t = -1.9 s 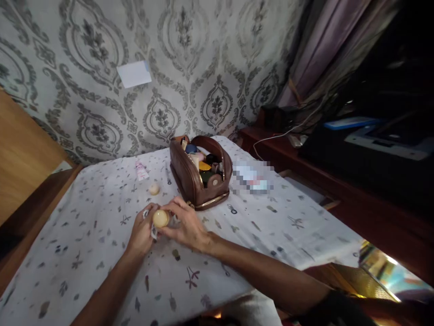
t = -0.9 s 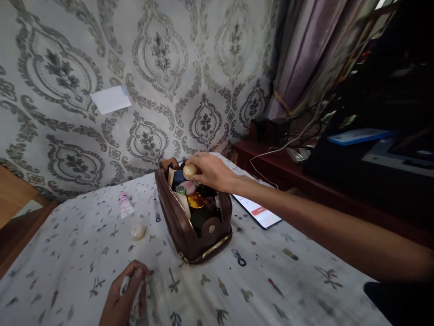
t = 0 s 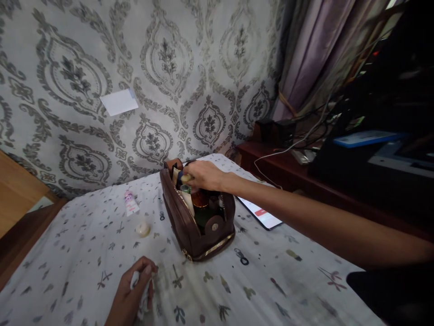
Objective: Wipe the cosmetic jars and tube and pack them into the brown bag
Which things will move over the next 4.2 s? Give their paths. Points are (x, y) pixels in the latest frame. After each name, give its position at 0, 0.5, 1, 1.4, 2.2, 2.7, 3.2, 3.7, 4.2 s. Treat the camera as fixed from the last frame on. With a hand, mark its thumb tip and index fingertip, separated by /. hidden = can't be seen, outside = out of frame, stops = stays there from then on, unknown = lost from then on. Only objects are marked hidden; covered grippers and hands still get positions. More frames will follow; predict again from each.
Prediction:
small yellow-lidded cosmetic jar: (143, 229) (143, 229) hidden hidden (151, 287) (155, 271) (156, 284) (159, 270) (159, 276)
crumpled white wipe: (143, 290) (133, 277) (150, 236) (140, 267) (137, 287) (140, 288) (142, 296) (145, 290) (142, 300)
left hand: (156, 259)/(157, 275) (138, 249)/(141, 259) (147, 236)/(154, 230) (149, 253)/(151, 253) (144, 267)/(145, 264) (139, 267)/(147, 256) (147, 271)/(151, 259) (135, 267)/(153, 253) (135, 268)/(150, 264)
right hand: (189, 182)/(188, 181) (188, 195)/(183, 199) (160, 281)/(156, 287) (146, 289)/(150, 266) outside/(143, 286) (146, 316)/(149, 265) outside/(143, 282) (145, 316)/(148, 270) (149, 306)/(145, 278)

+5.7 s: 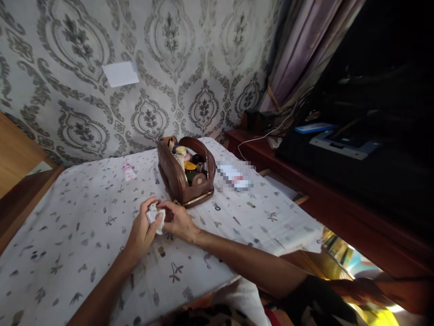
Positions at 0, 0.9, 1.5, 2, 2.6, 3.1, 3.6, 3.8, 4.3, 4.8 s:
crumpled white wipe: (155, 217) (150, 214) (145, 214) (149, 215) (148, 215) (143, 213) (148, 216) (141, 213) (144, 214) (148, 215)
left hand: (160, 213)/(155, 200) (157, 211)/(150, 200) (149, 208)/(146, 200) (155, 211)/(150, 201) (156, 212)/(152, 200) (149, 208)/(147, 199) (153, 210)/(149, 202) (147, 206)/(144, 200) (152, 207)/(149, 201) (153, 209)/(150, 201)
right hand: (154, 226)/(153, 211) (155, 224)/(158, 208) (159, 212)/(157, 207) (159, 212)/(161, 210) (160, 211)/(159, 210) (160, 210)/(154, 207) (159, 213)/(158, 210) (158, 212)/(154, 209) (158, 212)/(155, 209) (161, 209)/(157, 208)

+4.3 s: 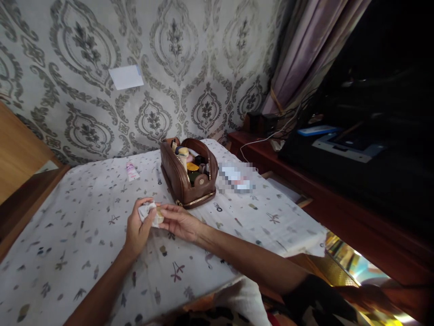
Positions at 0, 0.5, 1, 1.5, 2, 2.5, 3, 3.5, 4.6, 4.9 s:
small yellow-lidded cosmetic jar: (159, 216) (160, 211) (161, 213) (161, 213) (159, 215) (161, 218) (160, 211) (155, 221) (198, 170) (198, 152)
left hand: (154, 207)/(152, 200) (156, 208)/(153, 200) (158, 210)/(154, 200) (156, 209)/(154, 200) (152, 206)/(151, 200) (155, 208)/(153, 201) (162, 215)/(159, 207) (150, 210)/(154, 213) (157, 208)/(155, 212) (160, 210)/(158, 212)
right hand: (161, 211)/(158, 208) (164, 208)/(160, 207) (163, 208)/(160, 206) (164, 207)/(159, 205) (163, 208)/(161, 206) (163, 208)/(161, 209) (163, 203)/(157, 211) (160, 214)/(155, 217) (199, 176)/(196, 165) (194, 160)/(198, 150)

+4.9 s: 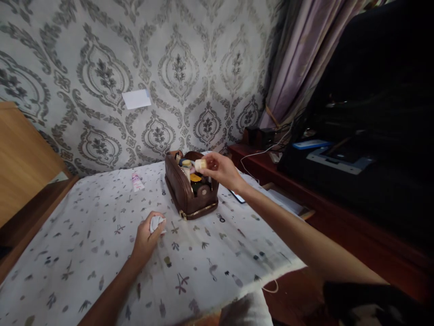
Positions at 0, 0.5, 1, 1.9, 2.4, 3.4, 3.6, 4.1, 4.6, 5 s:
crumpled white wipe: (157, 224) (158, 224) (161, 226) (166, 229) (167, 230) (168, 232) (164, 225) (142, 181) (142, 185) (142, 189)
pink and white cosmetic tube: (138, 182) (138, 182) (138, 182) (138, 182) (138, 182) (138, 182) (138, 182) (138, 186) (138, 190) (138, 192)
left hand: (165, 219)/(163, 222) (167, 221)/(165, 224) (170, 222)/(167, 226) (174, 228)/(171, 229) (175, 229)/(173, 230) (175, 230)/(172, 232) (170, 224)/(167, 227) (146, 182)/(144, 180) (146, 179)/(139, 172) (142, 180)/(135, 176)
right hand: (197, 172)/(201, 163) (193, 170)/(192, 165) (193, 171)/(192, 169) (192, 173)/(189, 164) (193, 177)/(181, 163) (191, 175)/(180, 166) (194, 170)/(184, 160) (162, 245)/(168, 245) (160, 242)/(160, 244) (163, 232)/(160, 236)

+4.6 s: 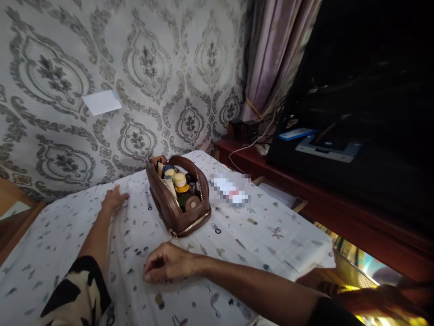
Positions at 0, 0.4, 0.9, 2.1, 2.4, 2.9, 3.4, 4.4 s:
crumpled white wipe: (120, 205) (119, 212) (117, 223) (121, 244) (126, 245) (128, 246) (138, 243) (137, 254)
pink and white cosmetic tube: (118, 210) (120, 211) (135, 244) (148, 258) (152, 257) (152, 258) (156, 256) (155, 265)
left hand: (127, 193)/(119, 187) (122, 196)/(114, 193) (131, 221)/(130, 212) (133, 237)/(132, 241) (137, 237)/(136, 241) (140, 239)/(137, 243) (149, 240)/(142, 232) (150, 250)/(144, 233)
right hand: (143, 285)/(147, 280) (145, 271)/(146, 270) (142, 240)/(139, 244) (138, 257)/(141, 258) (144, 253)/(141, 256) (142, 259)/(142, 257) (146, 253)/(146, 246) (141, 259)/(143, 248)

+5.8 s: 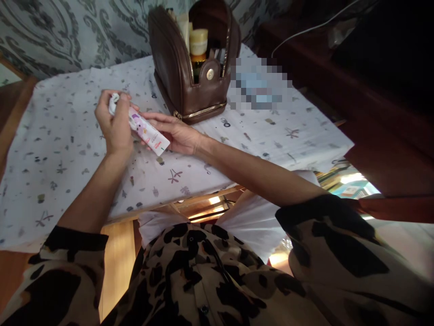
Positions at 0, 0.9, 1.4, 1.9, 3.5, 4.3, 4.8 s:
crumpled white wipe: (115, 102) (132, 101) (149, 116) (156, 132) (142, 123) (135, 124) (142, 125)
pink and white cosmetic tube: (147, 132) (156, 128) (163, 119) (164, 123) (134, 100) (134, 100) outside
left hand: (125, 96)/(134, 98) (137, 86)/(143, 94) (157, 104)/(155, 98) (170, 128)/(168, 133) (149, 113)/(153, 113) (132, 104)/(147, 114) (145, 114)/(148, 120)
right hand: (142, 119)/(141, 117) (145, 127)/(144, 116) (154, 107)/(158, 104) (152, 103)/(155, 102) (144, 115)/(155, 121) (147, 109)/(151, 125) (170, 16)/(174, 58)

